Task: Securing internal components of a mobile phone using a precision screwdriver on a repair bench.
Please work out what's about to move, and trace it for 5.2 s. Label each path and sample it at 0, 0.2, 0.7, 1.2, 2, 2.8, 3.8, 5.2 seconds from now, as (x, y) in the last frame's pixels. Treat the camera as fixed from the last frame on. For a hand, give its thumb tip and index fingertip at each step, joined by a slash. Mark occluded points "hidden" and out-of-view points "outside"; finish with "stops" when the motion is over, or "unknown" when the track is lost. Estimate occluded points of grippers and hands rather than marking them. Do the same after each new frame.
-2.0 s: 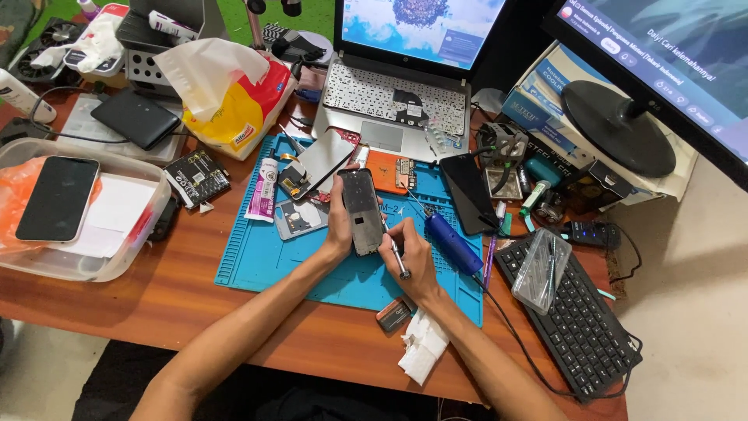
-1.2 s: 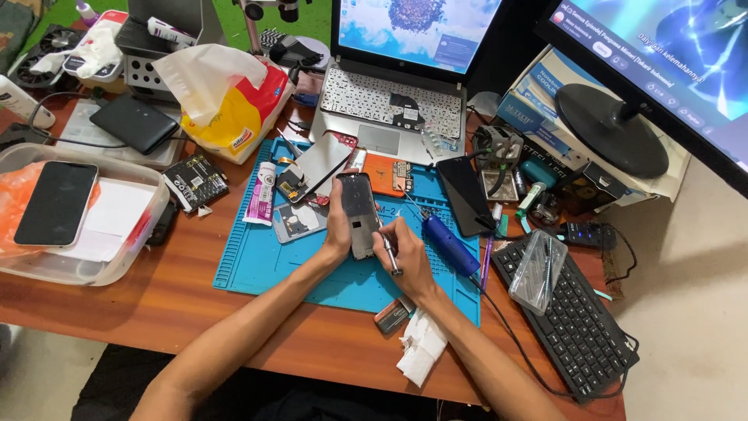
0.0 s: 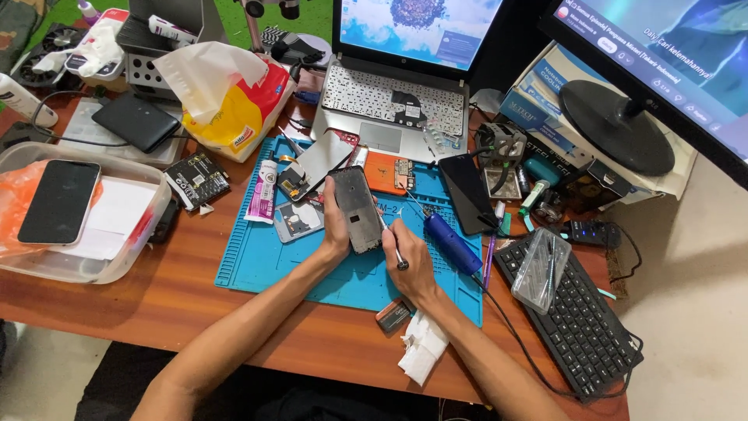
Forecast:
gray phone chassis: (356, 209) (358, 209) (358, 209) (358, 211) (361, 213) (363, 219) stops
left hand: (326, 178)/(371, 195) (325, 177)/(370, 193) (325, 176)/(368, 192) (326, 176)/(369, 195) (334, 185)/(336, 176) (333, 180)/(358, 172) (334, 180)/(359, 174) (338, 181)/(366, 176)
right hand: (389, 229)/(386, 243) (395, 232)/(391, 251) (397, 232)/(391, 252) (395, 232)/(388, 251) (390, 229)/(386, 242) (388, 230)/(386, 243) (392, 230)/(389, 248) (390, 227)/(390, 223)

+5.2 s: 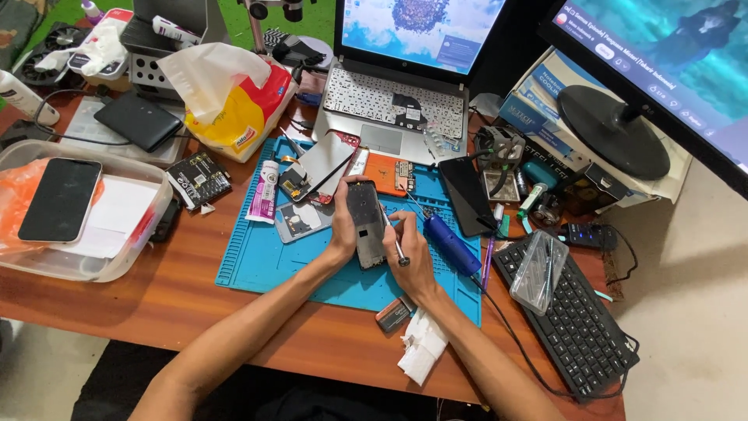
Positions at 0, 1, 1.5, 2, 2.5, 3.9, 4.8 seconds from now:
right hand: (392, 227)/(391, 223) (384, 233)/(388, 233) (385, 231)/(386, 232) (385, 230)/(387, 230) (384, 230)/(387, 232) (381, 228)/(384, 224) (378, 233)/(383, 233)

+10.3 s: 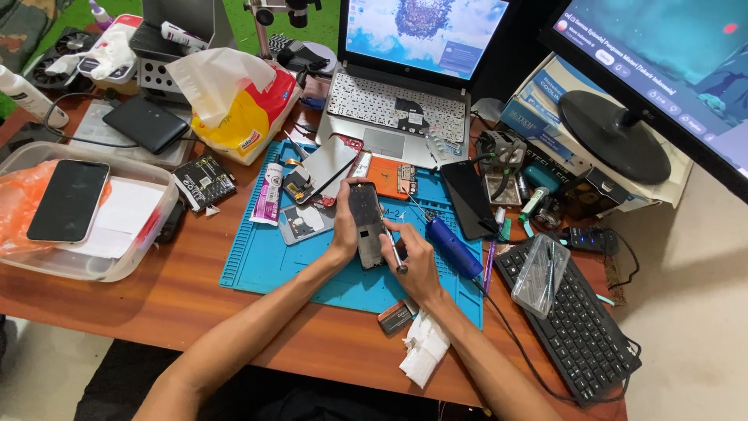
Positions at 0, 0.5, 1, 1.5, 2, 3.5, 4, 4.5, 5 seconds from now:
right hand: (380, 233)/(381, 224) (388, 237)/(390, 238) (384, 236)/(388, 235) (387, 238)/(389, 241) (386, 232)/(390, 233) (385, 235)/(389, 237) (385, 232)/(389, 236) (385, 238)/(391, 244) (383, 234)/(388, 238)

